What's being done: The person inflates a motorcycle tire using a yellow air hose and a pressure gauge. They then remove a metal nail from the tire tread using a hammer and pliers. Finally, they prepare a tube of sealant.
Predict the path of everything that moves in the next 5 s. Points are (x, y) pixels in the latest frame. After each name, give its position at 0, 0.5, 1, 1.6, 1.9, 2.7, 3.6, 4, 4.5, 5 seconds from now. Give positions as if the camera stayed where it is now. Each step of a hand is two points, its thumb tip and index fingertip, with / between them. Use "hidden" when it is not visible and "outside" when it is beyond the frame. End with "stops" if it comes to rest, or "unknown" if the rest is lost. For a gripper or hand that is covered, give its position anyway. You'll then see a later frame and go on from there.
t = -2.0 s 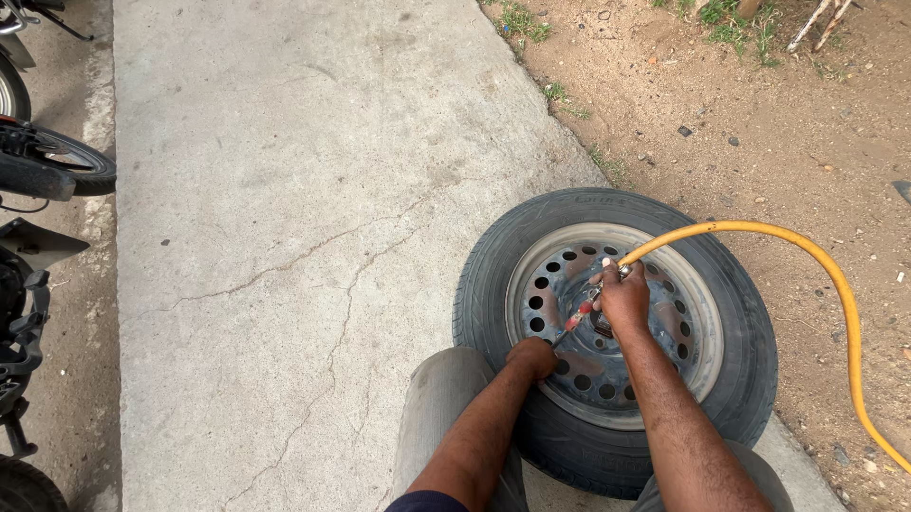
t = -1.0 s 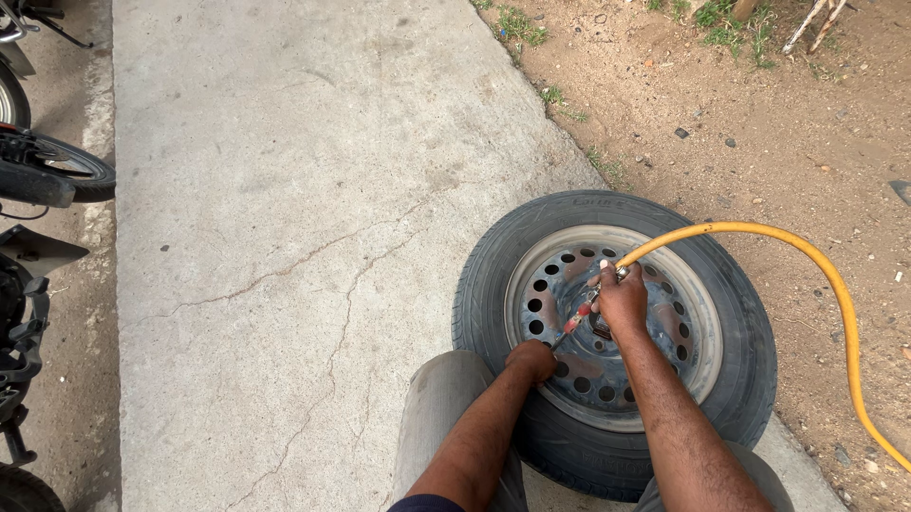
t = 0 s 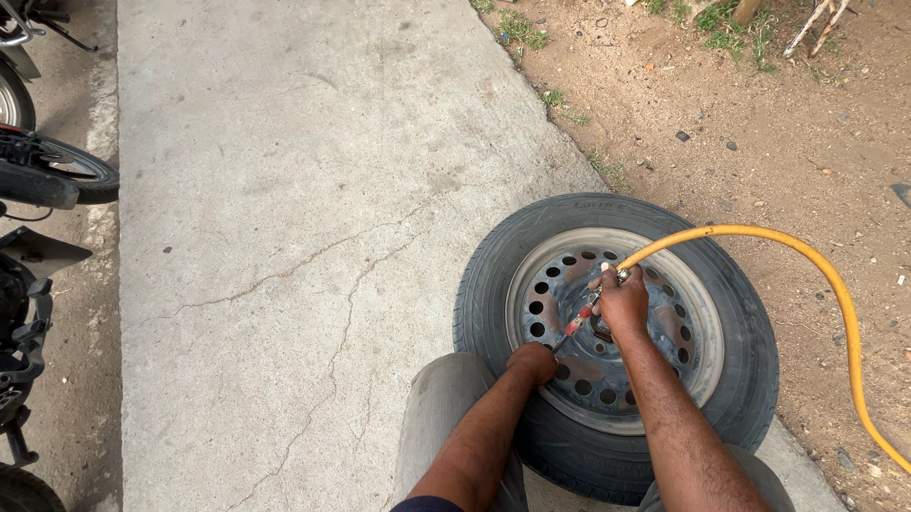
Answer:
yellow air hose with inflator nozzle: (740, 229) (740, 230) (741, 230) (742, 231) (763, 238) (721, 234) (677, 236) (677, 235) (740, 272) (682, 251)
dial tire pressure gauge: hidden hidden hidden hidden hidden hidden (589, 413) (582, 413) (583, 414) (594, 366)
left hand: (552, 362)/(545, 373) (548, 366)/(543, 373) (547, 372)/(543, 370) (551, 362)/(544, 368) (556, 363)/(544, 367) (548, 372)/(547, 369) (521, 327)/(503, 334) (527, 328)/(508, 336) (529, 337)/(523, 336) (555, 351)/(552, 344)
right hand: (605, 268)/(614, 267) (604, 267)/(615, 267) (604, 267)/(612, 269) (602, 268)/(616, 267) (607, 271)/(616, 273) (614, 269)/(622, 271) (553, 372)/(555, 376) (549, 368)/(548, 383) (546, 372)/(546, 381) (583, 308)/(582, 311)

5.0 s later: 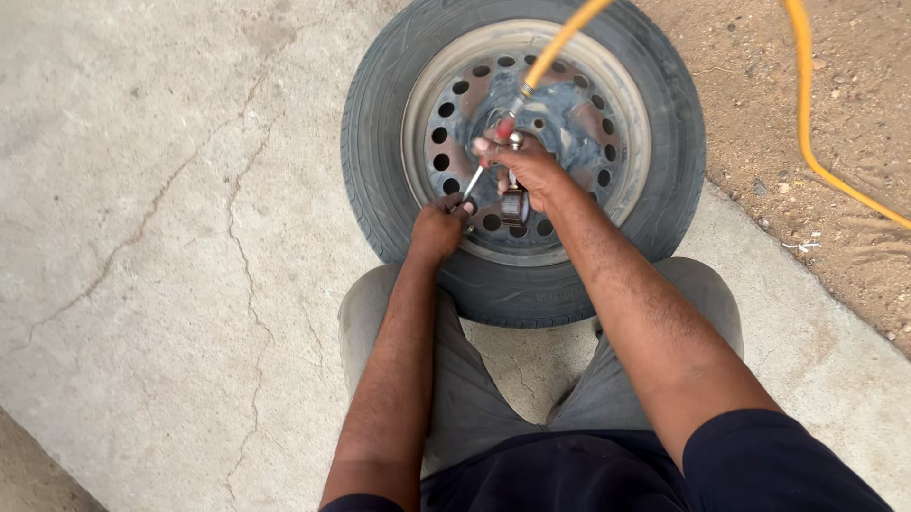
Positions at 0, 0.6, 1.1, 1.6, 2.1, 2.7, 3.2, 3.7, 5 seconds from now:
yellow air hose with inflator nozzle: (576, 23) (617, 8) (605, 18) (630, 7) (633, 0) outside outside outside outside
left hand: (470, 204)/(465, 196) (484, 208)/(473, 245) (481, 212)/(473, 238) (487, 214)/(478, 241) (487, 215)/(477, 237) (486, 213)/(478, 234) (485, 213)/(468, 221) stops
right hand: (482, 144)/(483, 147) (486, 159)/(491, 156) (482, 161)/(484, 164) (484, 163)/(485, 166) (482, 164)/(482, 168) (482, 163)/(482, 166) (479, 163)/(481, 160) stops

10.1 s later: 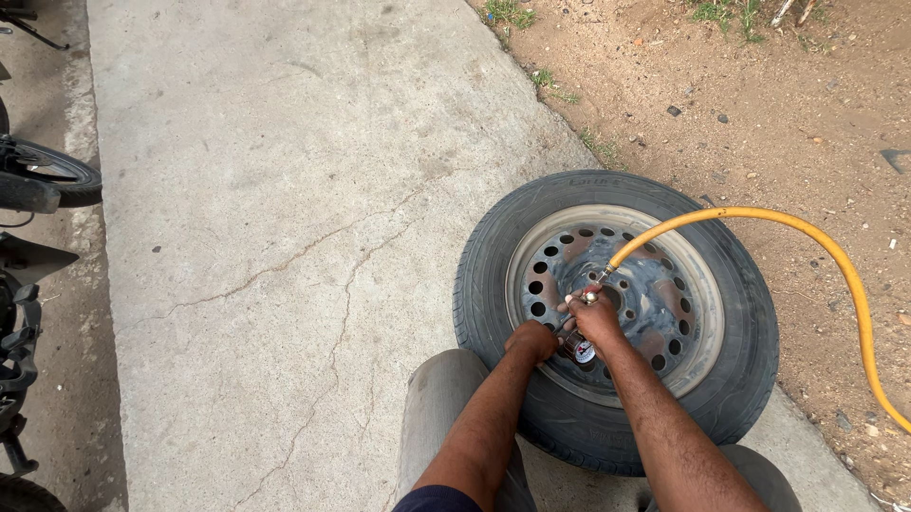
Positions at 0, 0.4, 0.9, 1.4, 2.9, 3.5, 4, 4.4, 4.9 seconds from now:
yellow air hose with inflator nozzle: (740, 212) (743, 212) (774, 217) (784, 219) (736, 212) (729, 212) stops

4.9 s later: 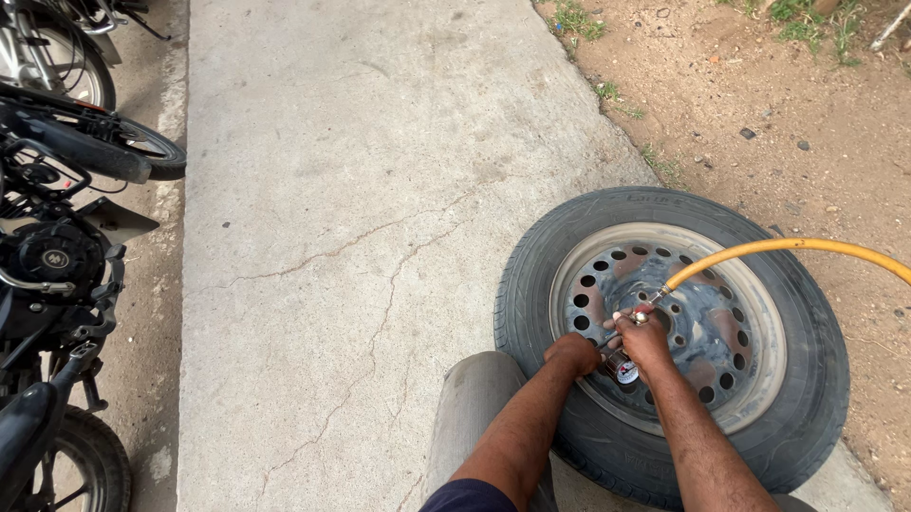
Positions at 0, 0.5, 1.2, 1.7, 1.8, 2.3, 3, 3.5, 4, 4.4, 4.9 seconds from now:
yellow air hose with inflator nozzle: (797, 243) (792, 242) (803, 244) (804, 245) (804, 243) (809, 244) (811, 244) stops

